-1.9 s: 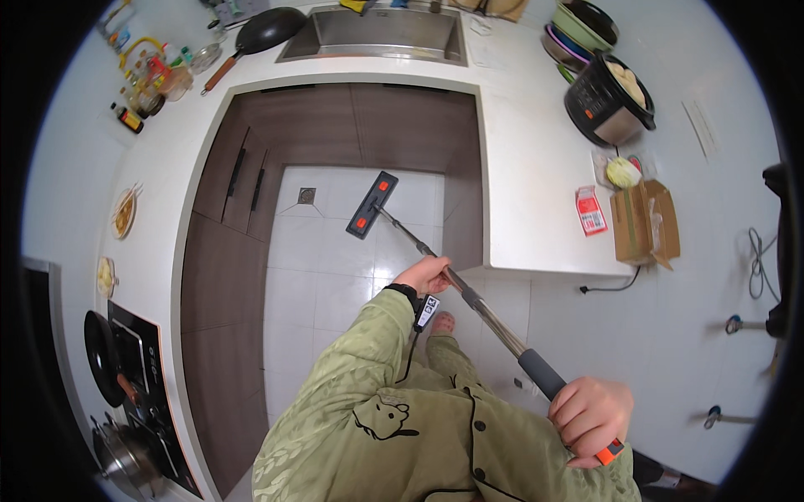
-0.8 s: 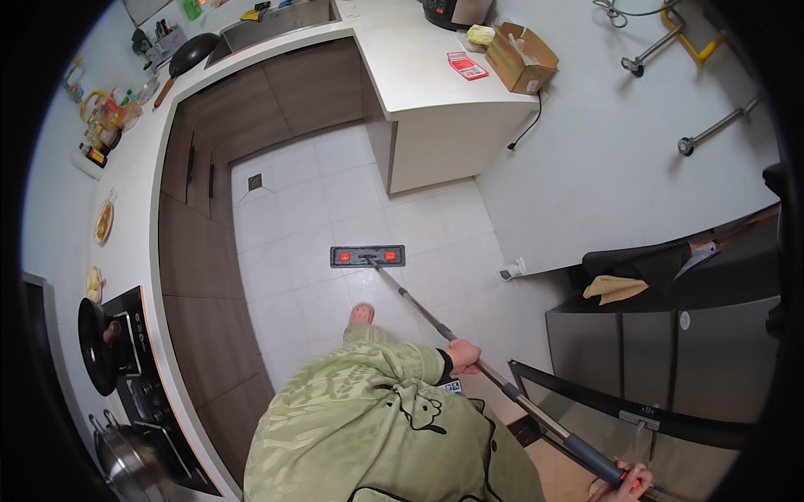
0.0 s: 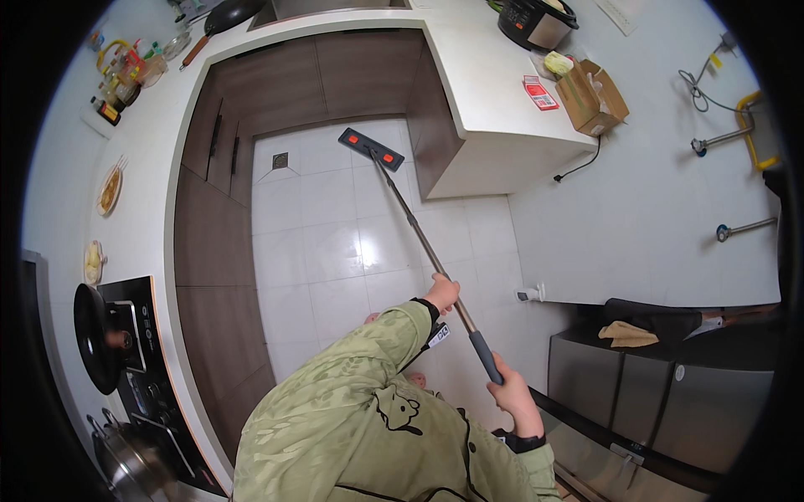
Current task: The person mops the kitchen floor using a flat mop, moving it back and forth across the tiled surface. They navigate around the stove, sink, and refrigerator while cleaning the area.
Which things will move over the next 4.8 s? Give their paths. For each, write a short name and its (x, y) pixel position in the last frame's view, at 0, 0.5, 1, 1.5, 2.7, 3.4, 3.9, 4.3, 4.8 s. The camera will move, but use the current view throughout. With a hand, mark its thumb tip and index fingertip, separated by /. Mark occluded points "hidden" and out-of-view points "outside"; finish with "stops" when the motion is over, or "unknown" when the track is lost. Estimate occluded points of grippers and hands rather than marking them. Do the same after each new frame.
flat mop with gray and orange head: (430, 255) (452, 320) (481, 312) (454, 181) (428, 163) (421, 157) (438, 175) (442, 160) (439, 154)
left hand: (457, 286)/(440, 284) (476, 346)/(468, 349) (470, 286)/(467, 297) (426, 202)/(421, 181) (402, 206)/(407, 196) (395, 202)/(400, 196) (400, 212)/(406, 206) (405, 201)/(410, 195) (402, 193)/(410, 186)
right hand: (490, 387)/(495, 356) (535, 472)/(537, 448) (583, 420)/(579, 397) (686, 209)/(679, 212) (575, 104)/(600, 110) (571, 70)/(592, 99) (589, 143)/(604, 145) (596, 111)/(610, 127) (578, 119)/(588, 119)

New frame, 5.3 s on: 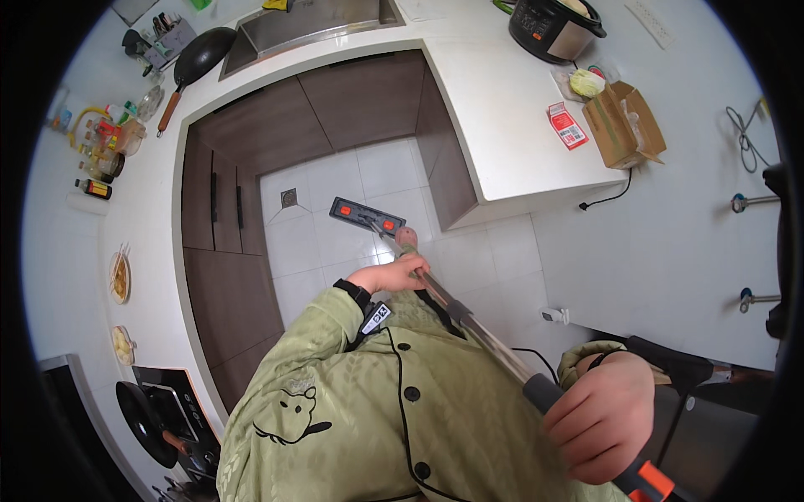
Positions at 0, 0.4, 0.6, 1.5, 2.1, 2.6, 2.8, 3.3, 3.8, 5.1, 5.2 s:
flat mop with gray and orange head: (459, 311) (475, 304) (496, 291) (434, 143) (413, 103) (404, 92) (413, 90) (417, 96) (440, 114) (488, 272) (502, 292)
left hand: (423, 288)/(426, 275) (431, 279)/(435, 269) (439, 266)/(444, 259) (415, 185)/(417, 175) (401, 158)/(408, 153) (400, 149)/(406, 142) (404, 154)/(409, 148) (401, 156)/(409, 149) (414, 184)/(425, 179) (481, 239)/(471, 240) (475, 258)/(469, 260)
right hand: (577, 465)/(578, 461) (593, 463)/(604, 450) (633, 442)/(641, 424) (560, 25)/(585, 67) outside outside outside outside outside (628, 467)/(640, 452) (620, 478)/(619, 456)

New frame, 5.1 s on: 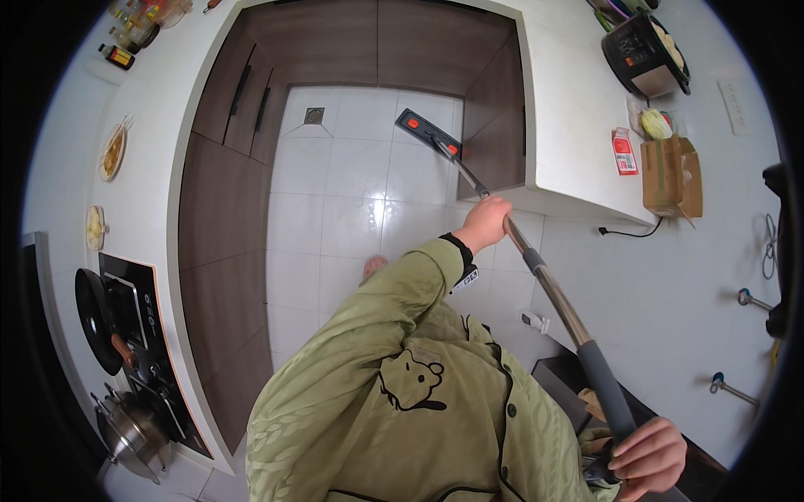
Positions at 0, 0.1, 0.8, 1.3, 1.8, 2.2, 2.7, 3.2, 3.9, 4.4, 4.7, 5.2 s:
flat mop with gray and orange head: (530, 257) (513, 281) (469, 350) (461, 475) (459, 479) (466, 432) (458, 370) (458, 471) (455, 466) (446, 367) (441, 392) (433, 404)
left hand: (513, 222)/(502, 219) (499, 238)/(492, 237) (461, 281)/(461, 278) (457, 427)/(452, 418) (446, 465)/(445, 456) (459, 348)/(454, 342) (461, 333)/(454, 322) (447, 439)/(449, 426) (451, 410)/(451, 402) (451, 322)/(445, 314) (444, 363)/(438, 353) (436, 367)/(433, 369)
right hand: (626, 490)/(633, 479) (614, 499)/(612, 479) outside outside unknown

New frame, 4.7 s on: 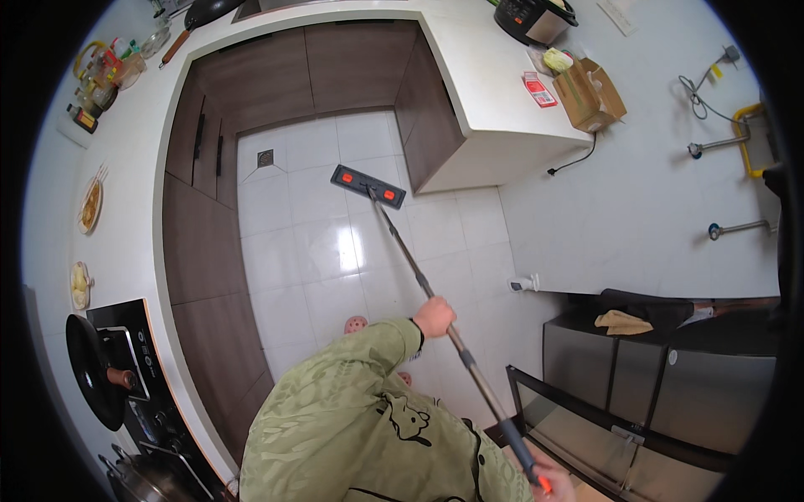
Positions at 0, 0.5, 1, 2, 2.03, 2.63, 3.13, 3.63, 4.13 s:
flat mop with gray and orange head: (460, 346) (457, 366) (456, 372) (437, 331) (438, 334) (440, 330) (429, 359) (424, 306) (429, 338)
left hand: (453, 328)/(443, 322) (447, 338)/(444, 341) (446, 351)/(445, 353) (430, 319)/(431, 320) (429, 315)/(431, 316) (431, 309)/(433, 311) (459, 406)/(454, 397) (412, 288)/(414, 289) (454, 374)/(452, 371)
right hand: (536, 466)/(530, 460) (509, 466)/(504, 467) (514, 476)/(508, 475) (493, 474)/(487, 470) (492, 473)/(487, 469) (501, 456)/(495, 451) outside (489, 438)/(497, 413) (565, 499)/(566, 499)

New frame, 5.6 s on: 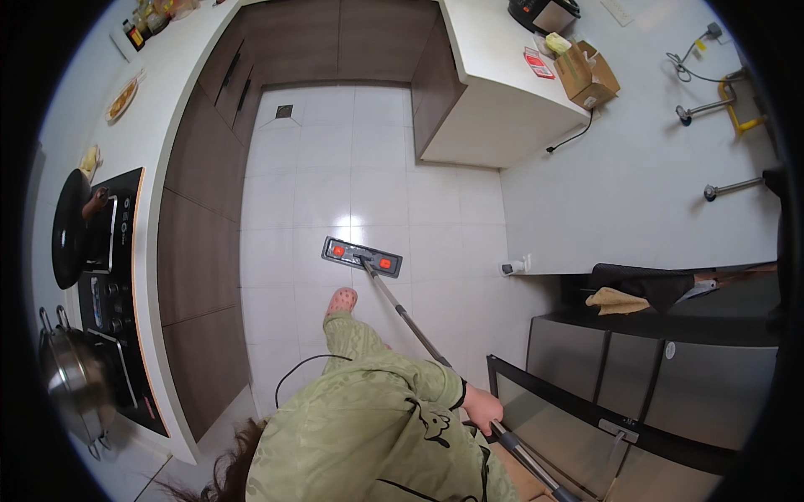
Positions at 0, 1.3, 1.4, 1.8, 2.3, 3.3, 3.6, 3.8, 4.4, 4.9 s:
flat mop with gray and orange head: (442, 361) (482, 377) (500, 398) (489, 357) (392, 274) (520, 410) (472, 357) (405, 314) (513, 426) (537, 404)
left hand: (486, 435)/(486, 425) (459, 357)/(459, 361) (492, 373)/(489, 380) (471, 327)/(467, 332) (375, 248)/(360, 244) (504, 382)/(503, 387) (449, 318)/(450, 323) (435, 318)/(422, 317) (502, 401)/(499, 407) (524, 377)/(524, 388)
right hand: outside (572, 499)/(573, 496) outside (608, 454)/(610, 448) (454, 351)/(447, 316) (618, 496)/(622, 481) (573, 448)/(574, 423) (505, 408)/(498, 383) (568, 499)/(571, 487) (569, 495)/(572, 475)

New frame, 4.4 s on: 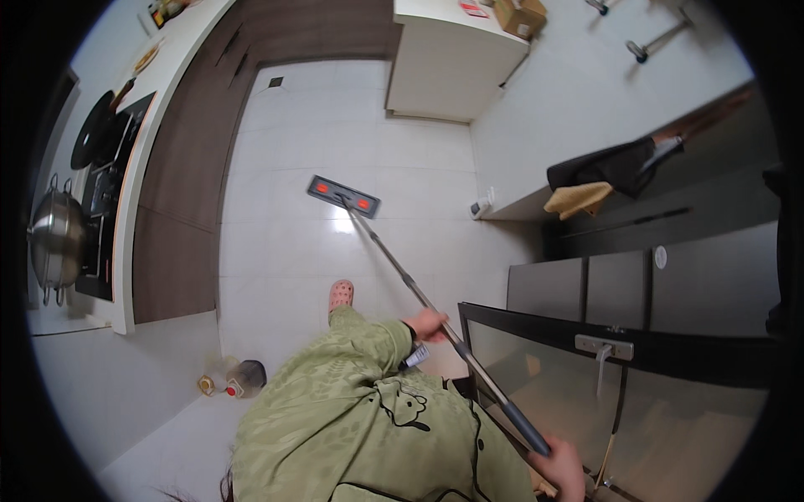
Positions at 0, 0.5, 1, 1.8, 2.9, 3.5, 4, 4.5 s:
flat mop with gray and orange head: (454, 339) (484, 311) (470, 210) (495, 330) (464, 210) (375, 301) (337, 254) (362, 139)
left hand: (447, 316)/(445, 326) (476, 292)/(477, 307) (461, 199)/(455, 212) (487, 321)/(481, 330) (457, 203)/(452, 208) (382, 300)/(366, 298) (350, 262)/(337, 261) (384, 156)/(376, 159)
right hand: (536, 459)/(540, 440) (535, 450)/(540, 421) (512, 301)/(514, 273) (519, 474)/(518, 470) (484, 290)/(490, 277) (278, 459)/(312, 443) (212, 378)/(255, 375) (257, 155)/(296, 158)

